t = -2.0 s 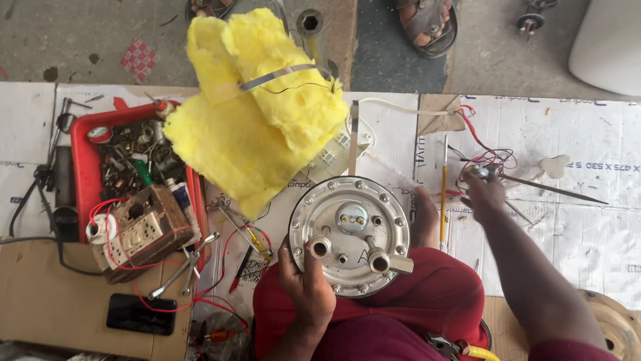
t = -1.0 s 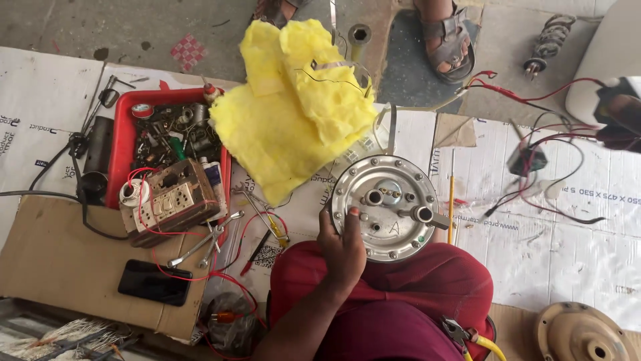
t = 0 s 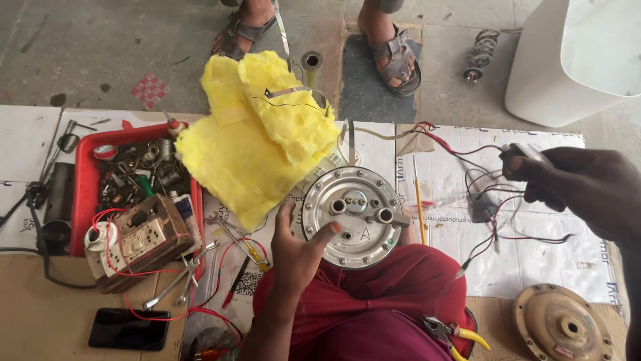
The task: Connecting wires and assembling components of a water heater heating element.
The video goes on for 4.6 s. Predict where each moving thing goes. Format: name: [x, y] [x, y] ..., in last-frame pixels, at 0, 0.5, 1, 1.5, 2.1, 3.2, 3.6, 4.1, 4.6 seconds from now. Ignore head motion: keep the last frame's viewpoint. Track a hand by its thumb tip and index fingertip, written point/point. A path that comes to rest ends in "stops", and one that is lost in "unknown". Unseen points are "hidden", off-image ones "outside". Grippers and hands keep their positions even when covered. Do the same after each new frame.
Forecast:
steel water heater tank with bolted flange: [353, 218] [306, 253] [350, 238] [350, 226] [336, 238] stops
grey wired stem thermostat with yellow dial: [525, 158] [574, 126] [486, 102] [392, 140] [372, 166] [314, 77] [355, 74] [397, 146] [384, 189]
grey wired stem thermostat with dark knob: [483, 208] [513, 180] [462, 165] hidden hidden hidden hidden [312, 144] [312, 158]
left hand: [336, 224]/[289, 200] [279, 263]/[261, 235] [323, 243]/[304, 216] [325, 236]/[310, 211] [371, 189]/[352, 95] [279, 54]/[297, 49] [326, 86]/[340, 79] [342, 177]/[353, 165] [342, 203]/[343, 184]
right hand: [515, 167]/[532, 191] [516, 142]/[527, 143] [476, 127]/[488, 93] [401, 149]/[380, 116] [382, 177]/[367, 159] [354, 65]/[328, 95] [373, 63]/[349, 72] [397, 173]/[400, 121] [402, 207]/[390, 172]

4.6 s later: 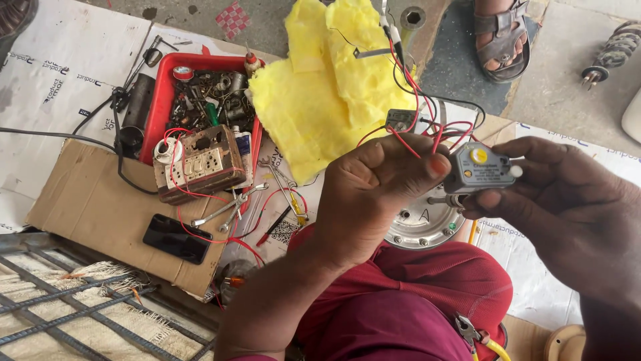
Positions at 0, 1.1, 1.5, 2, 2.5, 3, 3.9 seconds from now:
grey wired stem thermostat with yellow dial: [481, 168] [525, 109] [492, 103] [489, 109] [484, 119] [491, 118] [487, 138]
grey wired stem thermostat with dark knob: [402, 120] [515, 91] [574, 75] [606, 164] [628, 229] outside hidden
left hand: [437, 169]/[437, 152] [531, 55]/[522, 13] [526, 56]/[556, 26] [486, 132]/[545, 109] [496, 152]/[517, 90] [504, 161]/[492, 112] [488, 157]/[498, 97]
right hand: [491, 195]/[487, 154] [539, 157]/[558, 108] [548, 123]/[541, 113] [535, 153]/[631, 42] [593, 166]/[576, 163] [583, 237]/[577, 203] [589, 156]/[567, 145]

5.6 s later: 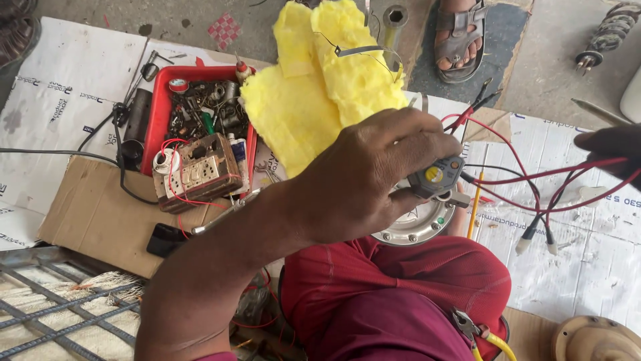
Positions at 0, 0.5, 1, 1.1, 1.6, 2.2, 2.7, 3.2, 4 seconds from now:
grey wired stem thermostat with yellow dial: [437, 175] [434, 188] [436, 209] [433, 205] [433, 205] [425, 201] [422, 204] [419, 205] [407, 205]
left hand: [422, 199]/[452, 152] [426, 211]/[447, 164] [429, 220]/[431, 184] [429, 220]/[427, 186] [429, 223]/[426, 185] [401, 220]/[451, 175] [419, 221]/[443, 181] [419, 221]/[436, 181] [385, 205]/[411, 182]

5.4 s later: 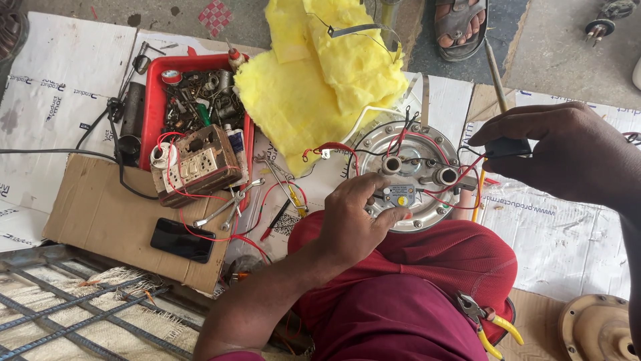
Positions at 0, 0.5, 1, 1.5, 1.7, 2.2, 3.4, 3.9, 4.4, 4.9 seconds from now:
grey wired stem thermostat with dark knob: [507, 148] [507, 148] [506, 152] [506, 153] [509, 149] [545, 135] [512, 156] [502, 165] [509, 160] [550, 131]
left hand: [409, 213]/[391, 182] [407, 206]/[392, 182] [407, 209]/[395, 184] [402, 216]/[395, 177] [396, 206]/[396, 177] [391, 214]/[392, 182] [406, 201]/[395, 180] [406, 202]/[395, 180] [399, 206]/[400, 177] [415, 221]/[410, 182]
right hand: [485, 165]/[477, 142] [486, 163]/[478, 142] [485, 164]/[476, 147] [485, 163]/[476, 147] [486, 162]/[477, 145] [514, 143]/[507, 127] [491, 167]/[480, 152] [482, 181]/[472, 150] [486, 174]/[472, 156] [511, 140]/[499, 122]

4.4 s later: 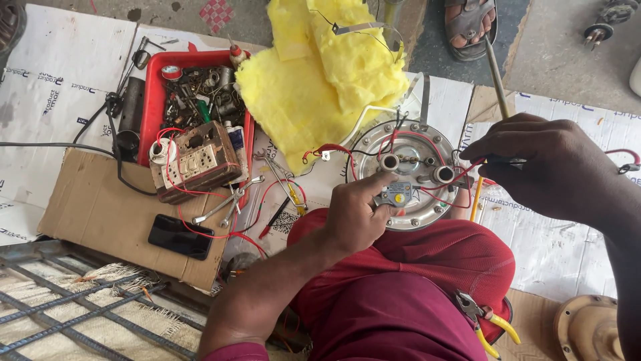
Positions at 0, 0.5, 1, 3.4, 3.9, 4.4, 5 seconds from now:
grey wired stem thermostat with yellow dial: [397, 193] [409, 197] [405, 200] [518, 37] [540, 55] [470, 145] [424, 177]
grey wired stem thermostat with dark knob: [506, 160] [546, 131] hidden hidden [612, 311] [438, 331] [409, 339]
left hand: [397, 205]/[398, 176] [413, 219]/[409, 180] [403, 226]/[397, 181] [510, 83]/[518, 5] [520, 111]/[525, 52] [461, 197]/[439, 163] [411, 224]/[394, 191]
right hand: [483, 174]/[469, 156] [508, 139]/[497, 122] [529, 115]/[535, 95] unknown

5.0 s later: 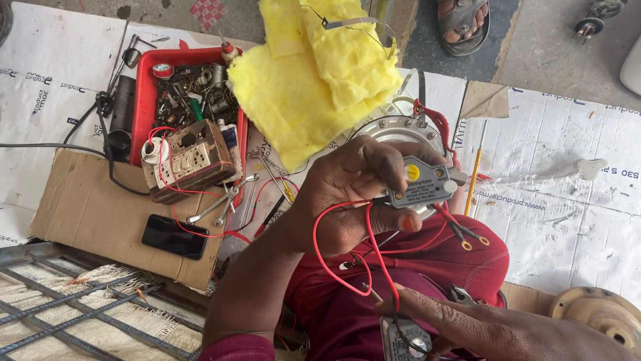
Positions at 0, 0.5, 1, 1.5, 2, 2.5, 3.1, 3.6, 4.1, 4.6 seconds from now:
grey wired stem thermostat with yellow dial: [421, 182] [427, 186] [411, 208] [407, 205] [401, 203] [391, 199] [394, 199] stops
grey wired stem thermostat with dark knob: [406, 339] [408, 339] [406, 308] [409, 284] [409, 274] stops
left hand: [408, 230]/[390, 196] [417, 232]/[402, 197] [397, 232]/[406, 187] [403, 235]/[410, 185] [397, 222]/[402, 186] [386, 214]/[390, 178] [387, 214]/[394, 180] [384, 210]/[395, 175] [379, 216]/[399, 180] [379, 214]/[396, 178]
right hand: [482, 334]/[474, 314] outside/[534, 310] [432, 350]/[403, 268] [419, 311]/[400, 249] [492, 248]/[477, 231] [469, 157]/[456, 137] [489, 204]/[484, 196] [465, 214]/[464, 204] [408, 220]/[408, 186] [406, 211]/[405, 187]

